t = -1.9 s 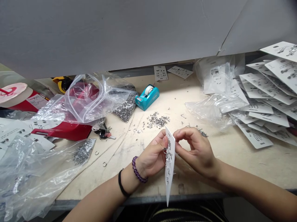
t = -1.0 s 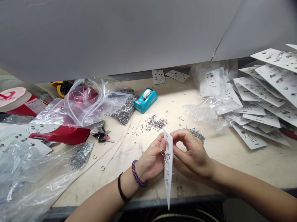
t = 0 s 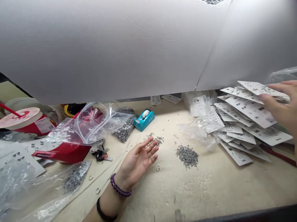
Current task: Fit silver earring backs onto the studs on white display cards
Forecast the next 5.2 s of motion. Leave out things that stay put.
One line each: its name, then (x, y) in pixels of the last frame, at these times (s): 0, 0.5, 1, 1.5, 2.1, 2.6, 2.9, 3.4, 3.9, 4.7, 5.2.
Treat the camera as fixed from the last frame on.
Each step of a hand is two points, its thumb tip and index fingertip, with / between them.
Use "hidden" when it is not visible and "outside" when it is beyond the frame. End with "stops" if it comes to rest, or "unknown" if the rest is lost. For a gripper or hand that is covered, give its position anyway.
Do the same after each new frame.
white earring display card: (262, 89) (221, 95) stops
white earring display card: (171, 99) (168, 99) (165, 113) (160, 131) (158, 144) (158, 143) (159, 139) (160, 138) (164, 139) (159, 142) (155, 145)
left hand: (147, 143)/(152, 138) (150, 147)/(152, 144) (151, 147)/(154, 141) (147, 140)/(162, 146) (157, 146)/(154, 138) (157, 149)/(154, 137) (157, 149)/(153, 134) (160, 151)/(155, 135) (161, 155)/(158, 138) (164, 154)/(154, 138) (164, 154)/(155, 142)
right hand: (264, 100)/(255, 83) (171, 105)/(170, 99) (179, 113)/(170, 114) (180, 140)/(172, 136) (180, 151)/(178, 149) (180, 145)/(178, 147) (180, 142)/(179, 142) (171, 151)/(171, 148) (170, 152)/(174, 144) (167, 156)/(166, 158) (167, 157)/(165, 167)

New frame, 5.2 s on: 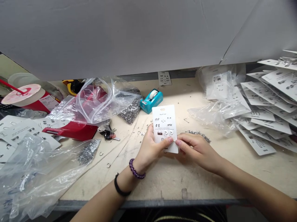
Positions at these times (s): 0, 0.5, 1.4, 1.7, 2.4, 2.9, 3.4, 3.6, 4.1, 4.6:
white earring display card: (165, 128) (157, 123) (157, 126) (157, 126) (158, 129) (158, 128) (157, 128) (157, 129) (158, 130) (160, 131)
left hand: (174, 138)/(164, 125) (160, 127)/(159, 122) (161, 130)/(161, 130) (159, 131)/(162, 123) (160, 134)/(165, 125) (162, 135)/(164, 127) (161, 134)/(163, 132) (160, 134)/(162, 129) (163, 134)/(166, 134) (164, 134)/(168, 138)
right hand: (177, 142)/(174, 150) (175, 121)/(172, 123) (175, 123)/(174, 125) (176, 124)/(177, 126) (166, 140)/(164, 141) (165, 136)/(164, 138) (166, 136)/(164, 137) (166, 136)/(164, 137) (165, 137)/(163, 138) (165, 139)/(163, 139)

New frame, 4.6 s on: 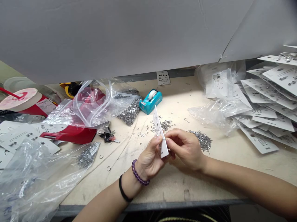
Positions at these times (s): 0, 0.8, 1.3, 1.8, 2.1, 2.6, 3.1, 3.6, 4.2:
white earring display card: (160, 132) (161, 128) (158, 119) (158, 121) (166, 120) (171, 121) (172, 120) (164, 118) (146, 122)
left hand: (164, 136)/(168, 139) (167, 136)/(168, 129) (163, 134)/(156, 121) (160, 132)/(156, 119) (165, 135)/(162, 120) (172, 138)/(168, 123) (172, 137)/(170, 122) (161, 128)/(160, 119) (155, 133)/(154, 118)
right hand: (165, 140)/(163, 140) (169, 141)/(168, 142) (191, 130)/(189, 131) (189, 129)/(190, 132) (183, 138)/(185, 139) (172, 137)/(169, 138) (171, 135)/(168, 136) (188, 115)/(182, 116) (171, 124)/(171, 128)

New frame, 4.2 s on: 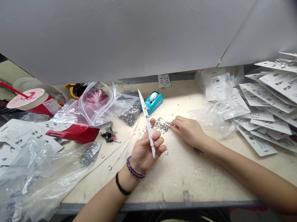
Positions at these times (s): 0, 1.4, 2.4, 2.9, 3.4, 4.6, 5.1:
white earring display card: (147, 122) (156, 138) (175, 137) (138, 121) (146, 122) (153, 126) (164, 144)
left hand: (156, 133)/(155, 119) (163, 143)/(162, 129) (171, 144)/(173, 133) (147, 130)/(148, 119) (157, 133)/(155, 120) (160, 137)/(161, 128) (167, 149)/(169, 142)
right hand: (171, 126)/(171, 129) (164, 140)/(166, 144) (169, 140)/(167, 147) (181, 120)/(177, 122) (219, 114)/(218, 118) unknown

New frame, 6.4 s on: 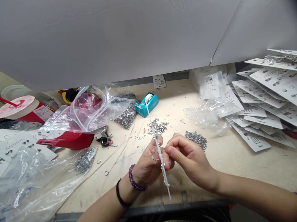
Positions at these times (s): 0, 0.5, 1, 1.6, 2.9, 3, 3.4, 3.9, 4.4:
white earring display card: (158, 148) (166, 149) (172, 129) (182, 163) (164, 173) (163, 173) (163, 173) (175, 175) (177, 176)
left hand: (159, 153)/(161, 147) (165, 154)/(167, 145) (164, 140)/(165, 133) (171, 144)/(174, 133) unknown
right hand: (167, 148)/(169, 155) (167, 152)/(171, 158) (174, 139)/(173, 142) (174, 138)/(174, 143) (170, 148)/(167, 152) (169, 149)/(167, 153) (170, 150)/(168, 153) (173, 148)/(169, 152) (177, 148)/(171, 152)

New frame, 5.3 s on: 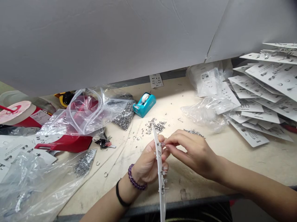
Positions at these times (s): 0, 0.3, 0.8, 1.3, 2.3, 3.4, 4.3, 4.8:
white earring display card: (160, 171) (158, 171) (159, 173) (179, 159) (158, 133) (182, 101) hidden hidden
left hand: (162, 148)/(163, 144) (161, 151)/(162, 149) (163, 150)/(163, 150) (163, 141)/(164, 136) (145, 127)/(145, 124) (139, 132)/(140, 129) (143, 132)/(143, 130) (144, 132)/(144, 130)
right hand: (171, 148)/(165, 148) (170, 148)/(165, 149) (168, 147)/(165, 151) (164, 147)/(164, 146) (168, 144)/(163, 130) (206, 121)/(196, 114) unknown

